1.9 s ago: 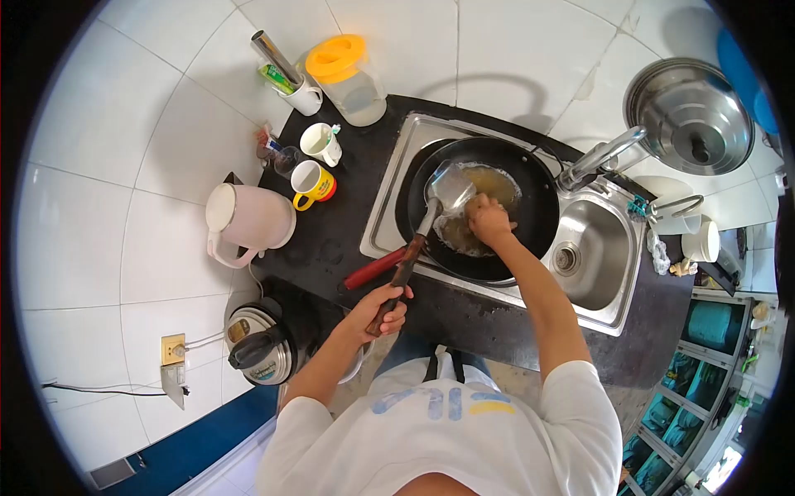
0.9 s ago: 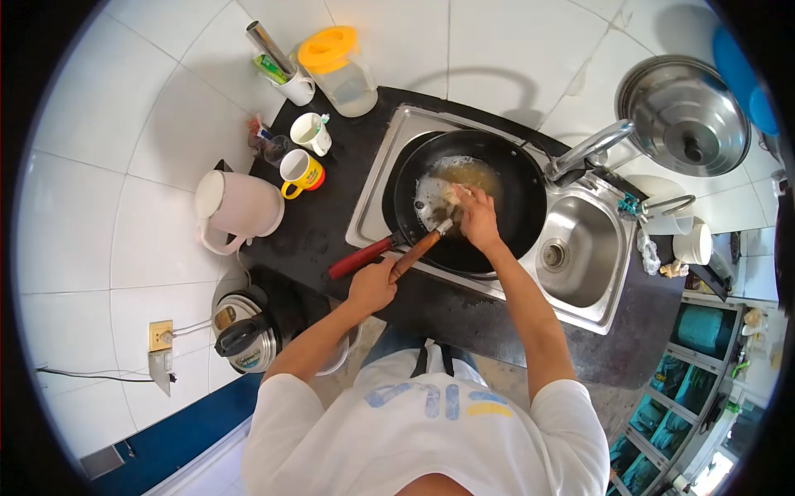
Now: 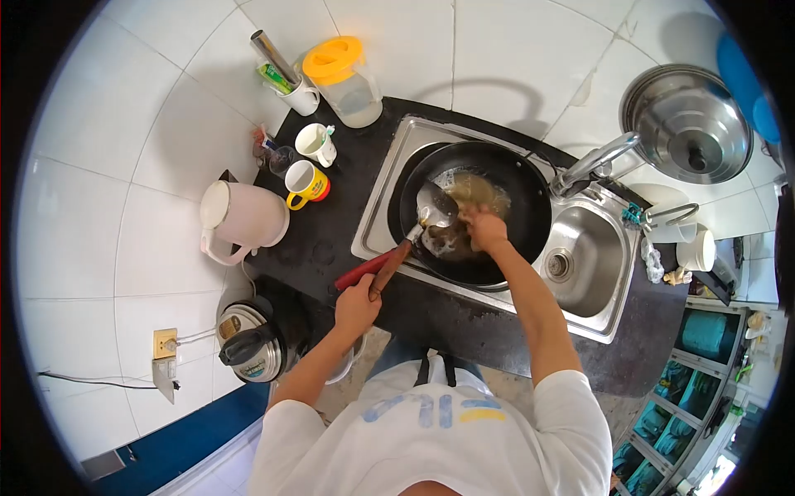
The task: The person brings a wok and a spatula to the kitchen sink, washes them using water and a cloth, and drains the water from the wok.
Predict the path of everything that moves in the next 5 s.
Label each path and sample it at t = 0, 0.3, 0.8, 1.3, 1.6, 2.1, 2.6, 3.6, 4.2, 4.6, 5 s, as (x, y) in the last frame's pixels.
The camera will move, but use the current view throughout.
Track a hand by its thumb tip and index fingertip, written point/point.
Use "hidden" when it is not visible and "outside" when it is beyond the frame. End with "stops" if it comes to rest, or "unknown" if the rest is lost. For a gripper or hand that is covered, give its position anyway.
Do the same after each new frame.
metal spatula with wooden handle: (411, 237) (424, 235) (434, 237) (439, 245) (430, 253) (439, 258) (441, 261) (445, 261) (569, 303) (581, 339) (576, 344)
beige dishcloth: (470, 216) (462, 212) (453, 222) (469, 206) (490, 208) (471, 217) (488, 204) (494, 217) (484, 224) stops
left hand: (377, 295)/(373, 282) (385, 291)/(383, 275) (388, 284)/(388, 274) (390, 299)/(391, 281) (381, 305)/(381, 286) (382, 304)/(386, 285) (388, 310)/(390, 291) (403, 321)/(401, 303) (522, 338)/(527, 315) (359, 287)/(352, 266) (363, 283)/(359, 271)
right hand: (470, 230)/(469, 208) (469, 225)/(462, 205) (466, 242)/(456, 220) (483, 228)/(475, 205) (497, 216)/(496, 197) (471, 214)/(467, 206) (493, 195)/(493, 193) (497, 235)/(499, 217) (576, 284)/(589, 281) (574, 351)/(589, 339) (560, 327)/(574, 314)

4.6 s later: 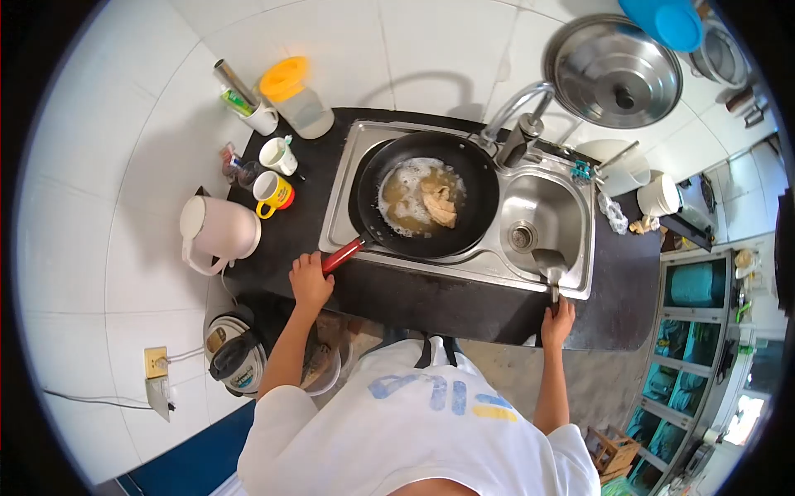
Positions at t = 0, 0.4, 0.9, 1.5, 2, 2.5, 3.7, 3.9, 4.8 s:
metal spatula with wooden handle: (554, 295) (545, 294) (539, 277) stops
beige dishcloth: (439, 205) (439, 205) (429, 205) (438, 194) (397, 227) (413, 154) (395, 160) (437, 152) (444, 178)
right hand: (551, 310)/(563, 294) (527, 283)/(537, 268) (421, 214)/(427, 202) (440, 207)/(440, 193) (406, 248)/(394, 232) (406, 179)/(402, 156) (382, 182)/(387, 157) (427, 178)/(426, 153) (435, 202)/(434, 183)

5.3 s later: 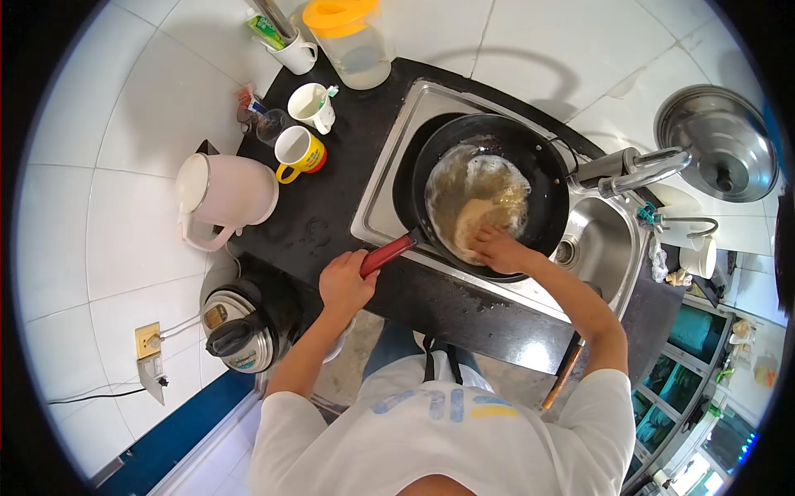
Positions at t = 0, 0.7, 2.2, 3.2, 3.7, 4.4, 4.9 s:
beige dishcloth: (478, 224) (476, 240) (439, 201) (522, 206) (538, 206) (535, 205) (534, 216)
left hand: (375, 272)/(366, 255) (377, 274)/(367, 256) (376, 272)/(367, 257) (384, 274)/(368, 260) (397, 259)/(391, 257) (402, 261)/(398, 262) (406, 283)/(403, 271)
right hand: (478, 259)/(468, 243) (483, 269)/(475, 258) (441, 229)/(433, 208) (517, 220)/(516, 214) (577, 211)/(555, 185) (533, 192)/(539, 188) (549, 198)/(539, 207)

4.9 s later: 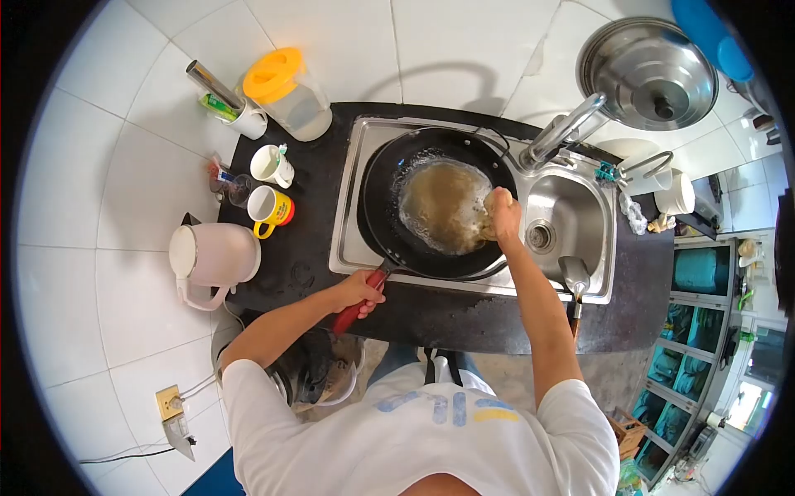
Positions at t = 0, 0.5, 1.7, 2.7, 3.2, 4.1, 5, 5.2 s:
black wok with red handle: (441, 201) (425, 190) (455, 206) (447, 205) (443, 204) stops
beige dishcloth: (494, 211) (501, 216) (433, 202) (433, 202) (429, 235) (489, 206) (471, 213) (482, 211)
left hand: (384, 300)/(379, 291) (397, 306)/(389, 298) (412, 321)/(407, 309) (409, 310)/(404, 301) stops
right hand: (498, 189)/(494, 200) (506, 203)/(501, 206) (543, 197)/(558, 177) (469, 235)/(464, 222) (443, 232)/(447, 226) (508, 191)/(495, 186) (492, 214)/(492, 207) (505, 190)/(502, 189)

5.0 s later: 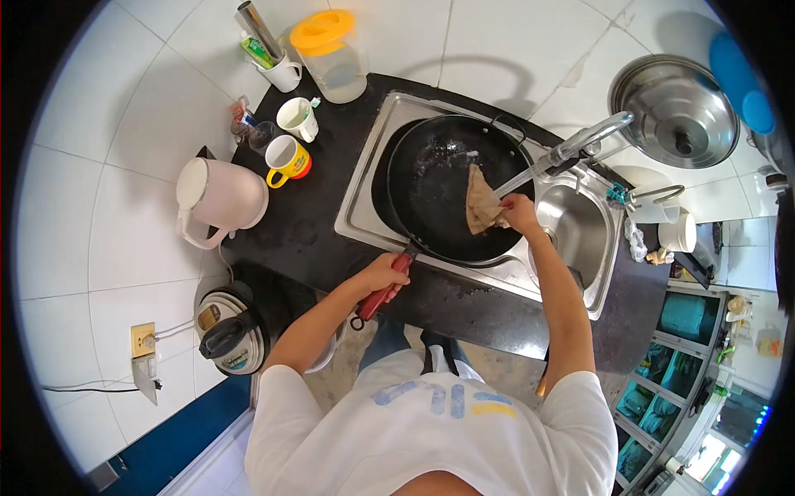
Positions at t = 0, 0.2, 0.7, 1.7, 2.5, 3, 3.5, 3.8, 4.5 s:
beige dishcloth: (483, 203) (494, 205) (520, 172) (434, 167) (485, 209) (442, 145) (484, 194) (430, 210) (482, 186)
right hand: (503, 209)/(504, 203) (520, 189)/(517, 188) (539, 159)/(532, 155) (413, 202)/(413, 170) (484, 247)/(472, 232) (419, 170)/(428, 140) (469, 235)/(472, 206) (431, 244)/(416, 231) (474, 214)/(472, 183)

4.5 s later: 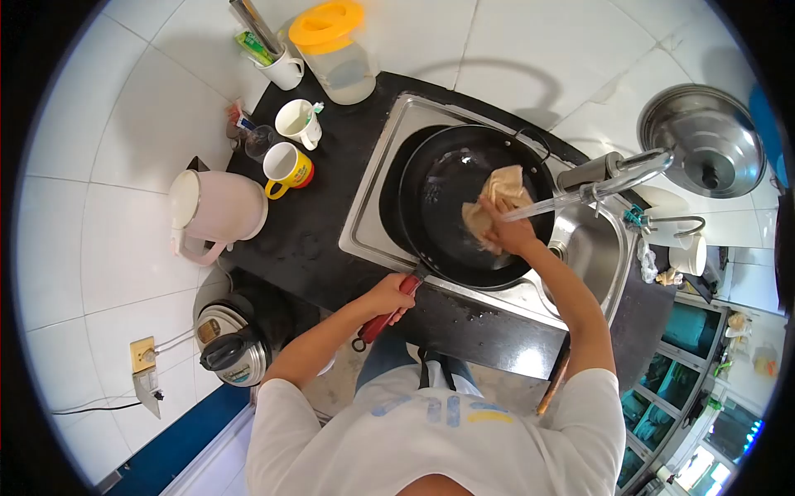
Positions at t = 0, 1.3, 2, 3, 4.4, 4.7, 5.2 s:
black wok with red handle: (476, 205) (481, 209) (467, 200) (465, 183) (478, 209) stops
beige dishcloth: (498, 205) (499, 202) (516, 225) (518, 219) (474, 233) (453, 229) (456, 217)
right hand: (488, 233)/(487, 199) (536, 205)/(520, 188) (530, 198)/(528, 201) (530, 201)/(523, 197) (499, 217)/(501, 222) (480, 230)/(472, 230) (469, 216)/(470, 204)

